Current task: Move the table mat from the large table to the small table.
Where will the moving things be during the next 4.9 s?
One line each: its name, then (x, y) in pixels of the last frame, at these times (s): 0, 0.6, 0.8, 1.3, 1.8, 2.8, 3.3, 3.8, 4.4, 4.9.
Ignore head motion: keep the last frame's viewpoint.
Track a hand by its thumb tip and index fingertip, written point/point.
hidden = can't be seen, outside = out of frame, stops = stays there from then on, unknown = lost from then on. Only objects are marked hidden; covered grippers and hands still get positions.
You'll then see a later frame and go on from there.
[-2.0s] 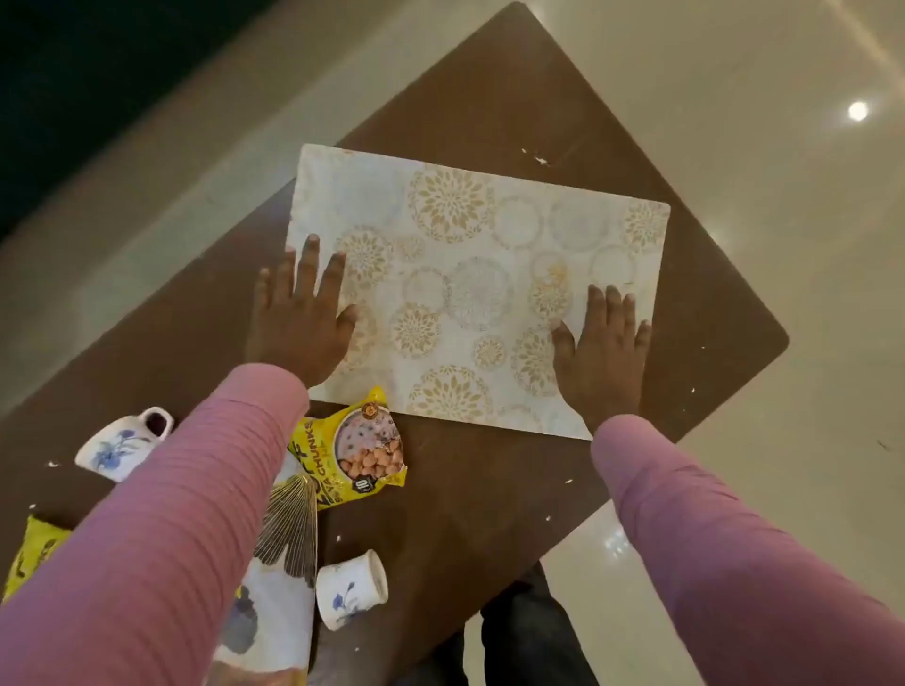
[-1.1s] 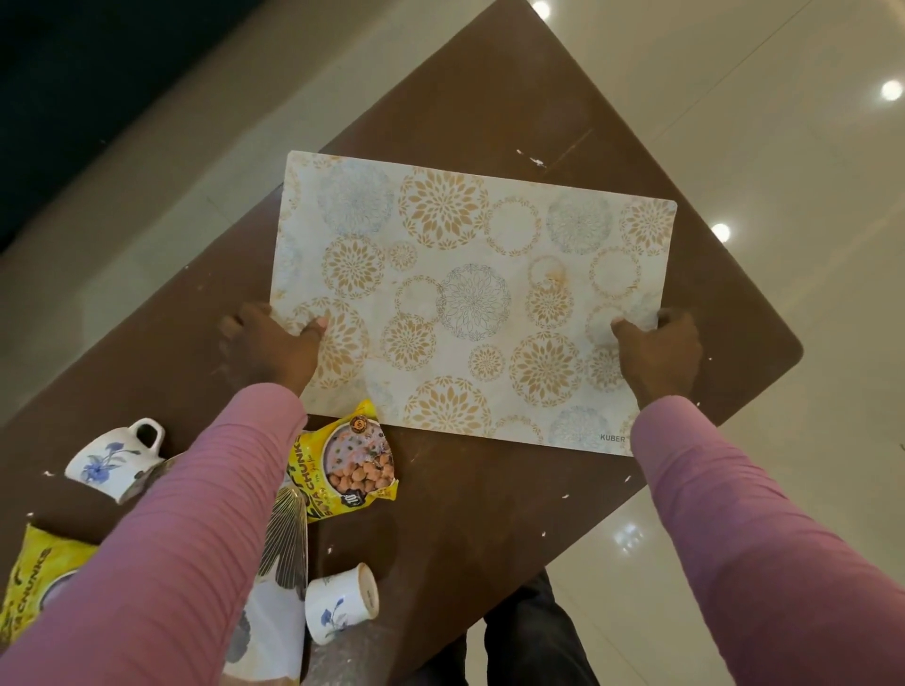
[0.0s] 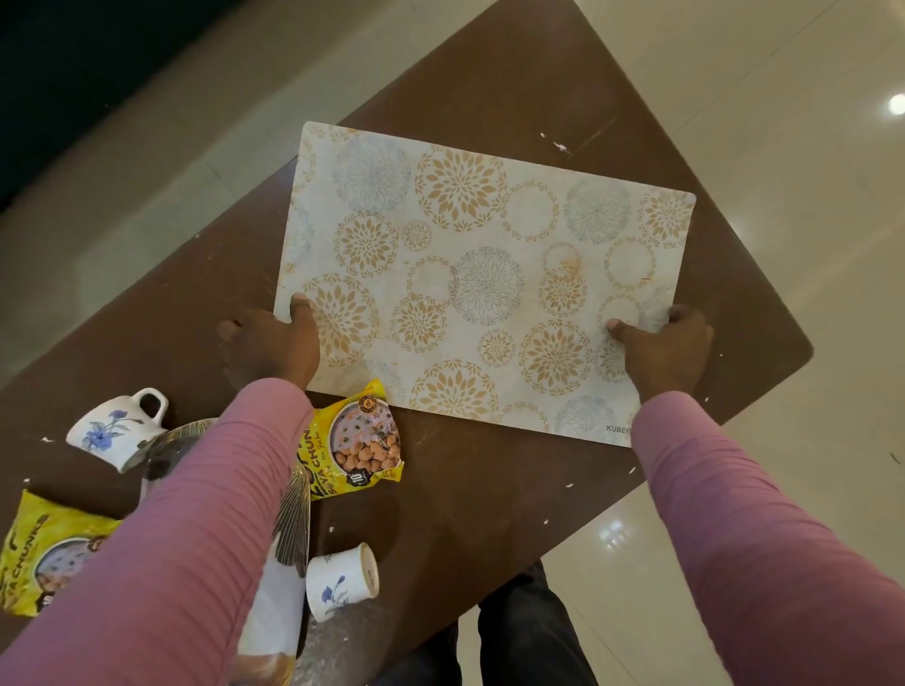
white floral table mat: (484, 283) (491, 282) (502, 283) (508, 262) (493, 234) outside outside outside outside outside
left hand: (294, 294)/(257, 319) (321, 310)/(291, 328) (326, 310)/(288, 325) (306, 302)/(283, 310) (262, 326)/(251, 311) outside outside outside outside outside
right hand: (601, 313)/(661, 308) (659, 312)/(705, 309) (669, 310)/(677, 314) (693, 271)/(692, 264) (724, 221)/(718, 215) outside/(526, 609) outside outside outside outside

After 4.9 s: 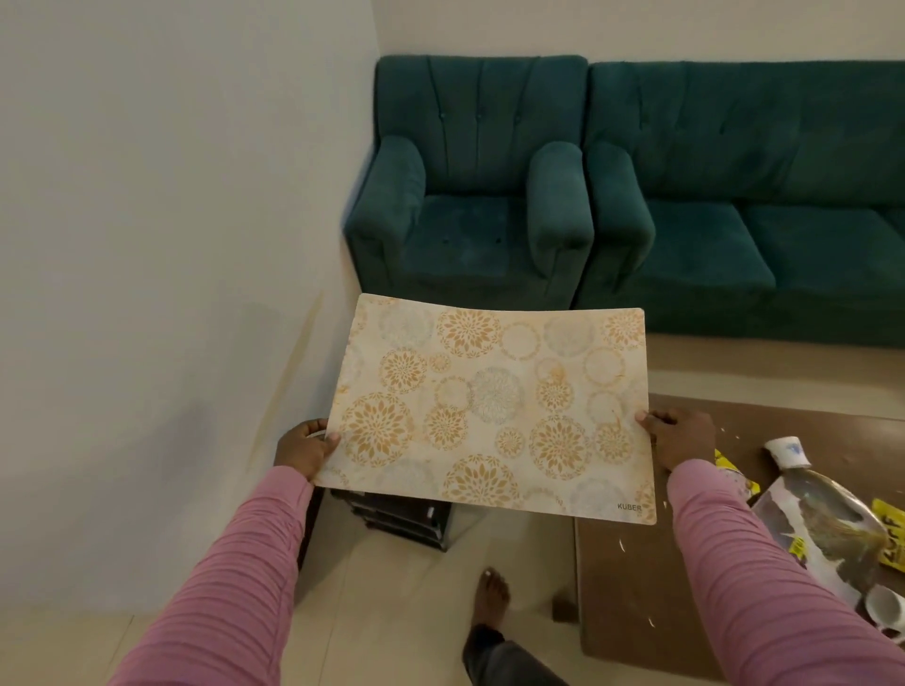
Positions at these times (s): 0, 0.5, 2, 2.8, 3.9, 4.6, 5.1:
white floral table mat: (492, 402) (452, 331) (436, 368) stops
left hand: (338, 440)/(333, 428) (314, 358)/(310, 349) (353, 374)/(350, 372) (354, 374)/(350, 372) (381, 360)/(381, 344) (459, 426)/(449, 398) (531, 505)/(517, 464)
right hand: (640, 418)/(644, 418) (572, 339)/(574, 338) (508, 382)/(511, 385) (498, 382)/(511, 382) (411, 358)/(428, 340) (488, 411)/(500, 385) (565, 497)/(577, 455)

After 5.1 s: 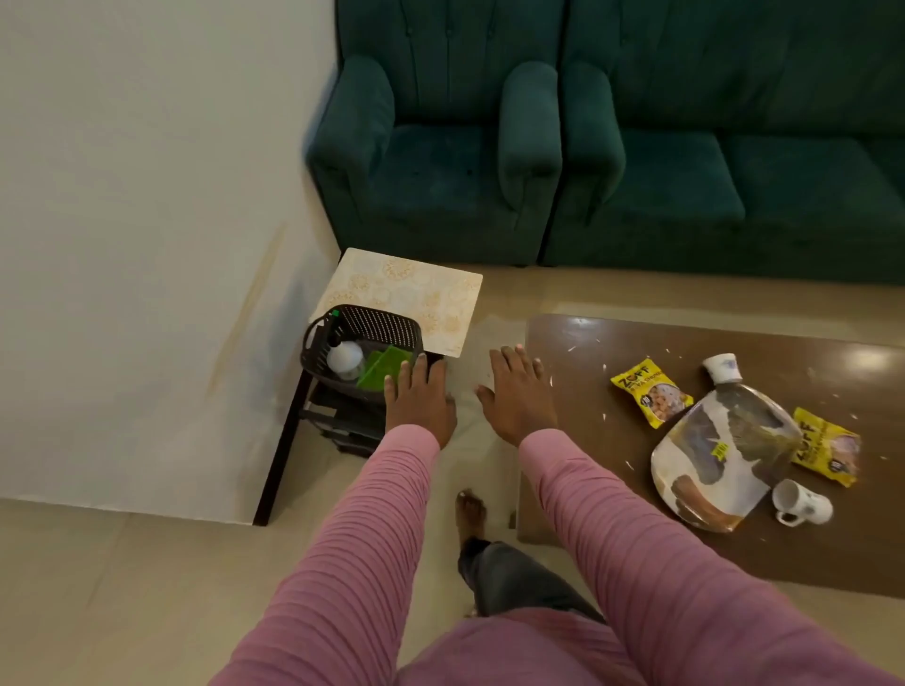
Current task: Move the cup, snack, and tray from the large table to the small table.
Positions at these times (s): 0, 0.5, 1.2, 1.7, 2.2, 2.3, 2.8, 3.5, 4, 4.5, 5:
leaf-patterned serving tray: (724, 454) (724, 454) (724, 454) (724, 454) (724, 454) (715, 448) (723, 442) (738, 439) (744, 434) stops
white cup with blue flowers: (723, 369) (723, 369) (723, 369) (723, 369) (723, 369) (723, 369) (723, 369) (723, 369) (717, 366) (723, 367) (745, 397)
white cup with blue flowers: (802, 504) (802, 504) (802, 504) (802, 504) (802, 504) (802, 504) (802, 504) (802, 504) (797, 501) (804, 500) (774, 459)
left hand: (448, 390)/(439, 356) (633, 476)/(623, 428) (839, 491)/(818, 448) (818, 463)/(791, 433) (690, 473)/(674, 456) (688, 476)/(670, 458) (674, 465)/(658, 455) (717, 476)/(706, 479) (821, 494)/(781, 508) (837, 494)/(782, 494) (790, 454)/(751, 448)
right hand: (480, 382)/(495, 346) (675, 466)/(692, 421) outside (883, 441)/(884, 413) (777, 421)/(772, 407) (770, 417)/(765, 402) (805, 406)/(802, 413) (801, 392)/(802, 396) (720, 362)/(721, 368) (724, 373)/(723, 366) (752, 411)/(753, 403)

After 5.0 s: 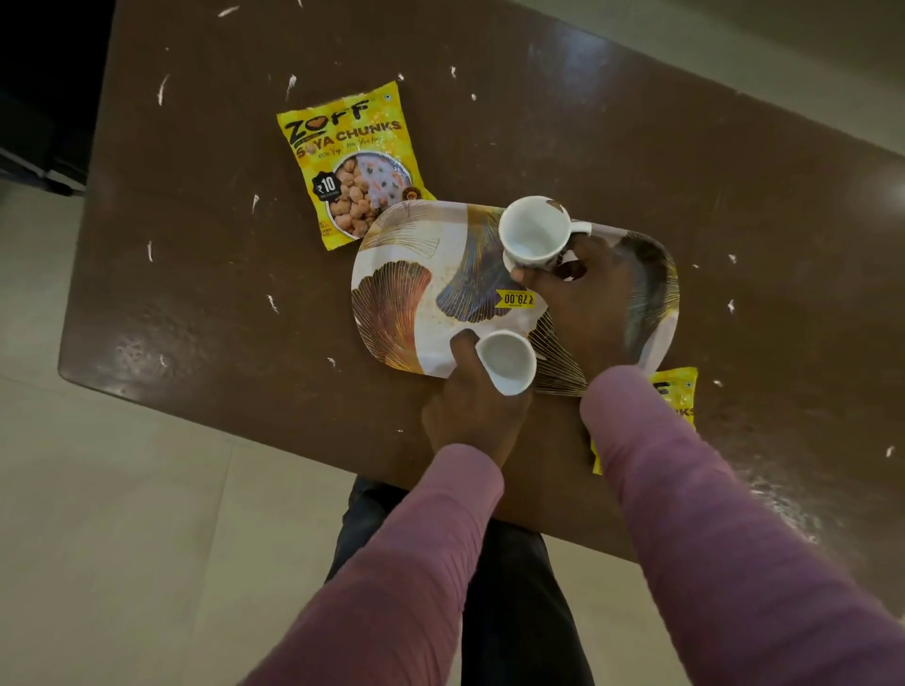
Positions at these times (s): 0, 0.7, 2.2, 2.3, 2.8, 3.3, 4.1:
leaf-patterned serving tray: (513, 297) (513, 297) (513, 297) (513, 297) (513, 297) (514, 298) (461, 383)
white cup with blue flowers: (534, 233) (532, 251) (530, 250) (530, 250) (530, 250) (530, 250) (484, 322)
white cup with blue flowers: (505, 362) (514, 355) (518, 354) (518, 354) (518, 354) (518, 354) (449, 437)
yellow soya chunks packet: (352, 164) (352, 164) (331, 146) (319, 141) (417, 303) (423, 302) (345, 351)
yellow soya chunks packet: (662, 403) (662, 403) (727, 412) (718, 392) (594, 319) (595, 321) (556, 434)
left hand: (529, 366)/(474, 336) (496, 382)/(473, 324) (301, 153)/(295, 159) (287, 167)/(287, 162) (384, 309)/(399, 292) (396, 317)/(359, 280) (253, 308)/(282, 289)
right hand: (513, 269)/(541, 250) (548, 283)/(552, 271) (774, 409)/(780, 405) (765, 382)/(761, 381) (634, 298)/(634, 299) (636, 308)/(683, 311) (648, 472)/(646, 457)

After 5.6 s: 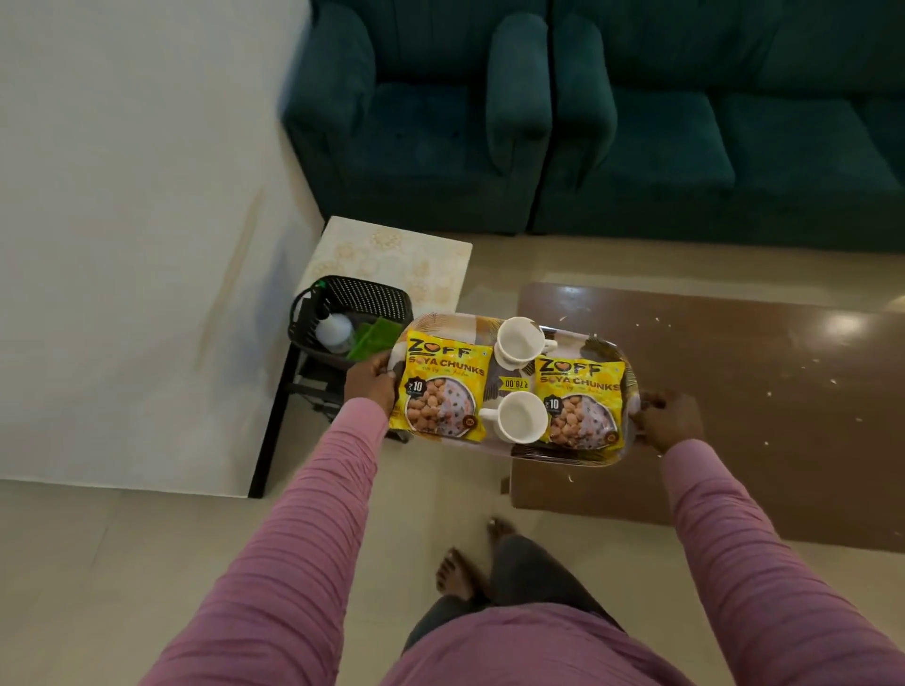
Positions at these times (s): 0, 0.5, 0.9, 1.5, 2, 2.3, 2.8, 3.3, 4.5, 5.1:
leaf-patterned serving tray: (512, 388) (426, 315) (376, 243) (376, 235) (384, 278) stops
white cup with blue flowers: (519, 342) (426, 276) (378, 207) (381, 211) (388, 259) stops
white cup with blue flowers: (520, 417) (429, 334) (376, 257) (374, 246) (380, 290) (380, 294) (379, 297) (376, 286) stops
yellow soya chunks packet: (443, 386) (365, 320) (318, 246) (334, 232) (346, 274) (347, 278) (346, 283) (344, 274) stops
yellow soya chunks packet: (578, 403) (480, 318) (423, 243) (409, 238) (412, 281) stops
left hand: (395, 372)/(399, 357) (312, 310)/(321, 294) (273, 234)/(280, 225) (306, 218)/(312, 217) (331, 260)/(332, 256) (329, 267)/(329, 262) (322, 276)/(321, 268) (329, 260)/(325, 243) (331, 314)/(322, 291) (330, 326)/(310, 299)
right hand: (634, 416)/(626, 405) (527, 324)/(523, 315) (467, 252)/(467, 242) (442, 250)/(443, 244) (444, 295)/(445, 289) (445, 295)/(447, 290) (441, 292)/(447, 290) (416, 265)/(430, 261) (381, 294)/(391, 277) (369, 352)/(355, 336)

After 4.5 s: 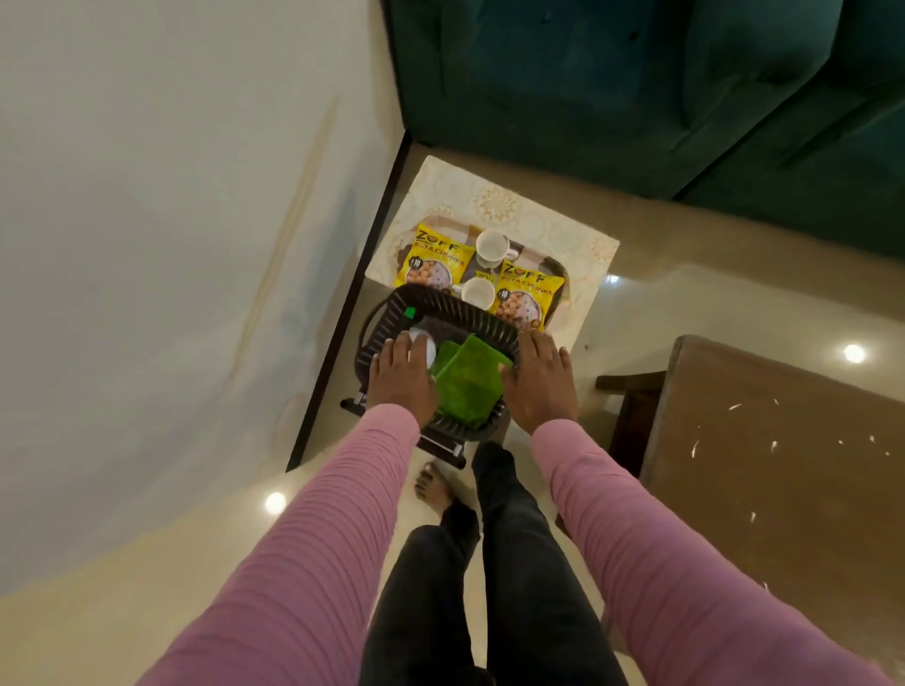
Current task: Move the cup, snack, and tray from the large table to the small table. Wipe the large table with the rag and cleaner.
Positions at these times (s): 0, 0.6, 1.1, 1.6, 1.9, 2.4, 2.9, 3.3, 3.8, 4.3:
white spray bottle with green nozzle: (420, 344) (419, 345) (421, 362) (414, 356) (413, 337) (499, 400) (671, 533) (700, 558) (741, 566) (757, 500)
green cleaning rag: (470, 379) (465, 381) (465, 390) (463, 395) (473, 357) (614, 393) (834, 496) (838, 533) (869, 532) outside
left hand: (428, 378)/(418, 333) (414, 359)/(391, 312) (417, 378)/(399, 329) (415, 350)/(395, 322) (414, 332)/(392, 301) (520, 399)/(509, 366) (712, 538)/(708, 519) (752, 585)/(737, 559) (806, 583)/(796, 565) (818, 490)/(822, 492)
right hand: (506, 364)/(523, 332) (454, 386)/(438, 355) (448, 374)/(436, 350) (450, 382)/(452, 371) (466, 362)/(472, 357) (614, 390)/(618, 370) (830, 499)/(846, 491) (848, 542)/(856, 539) (895, 545)/(895, 529) outside

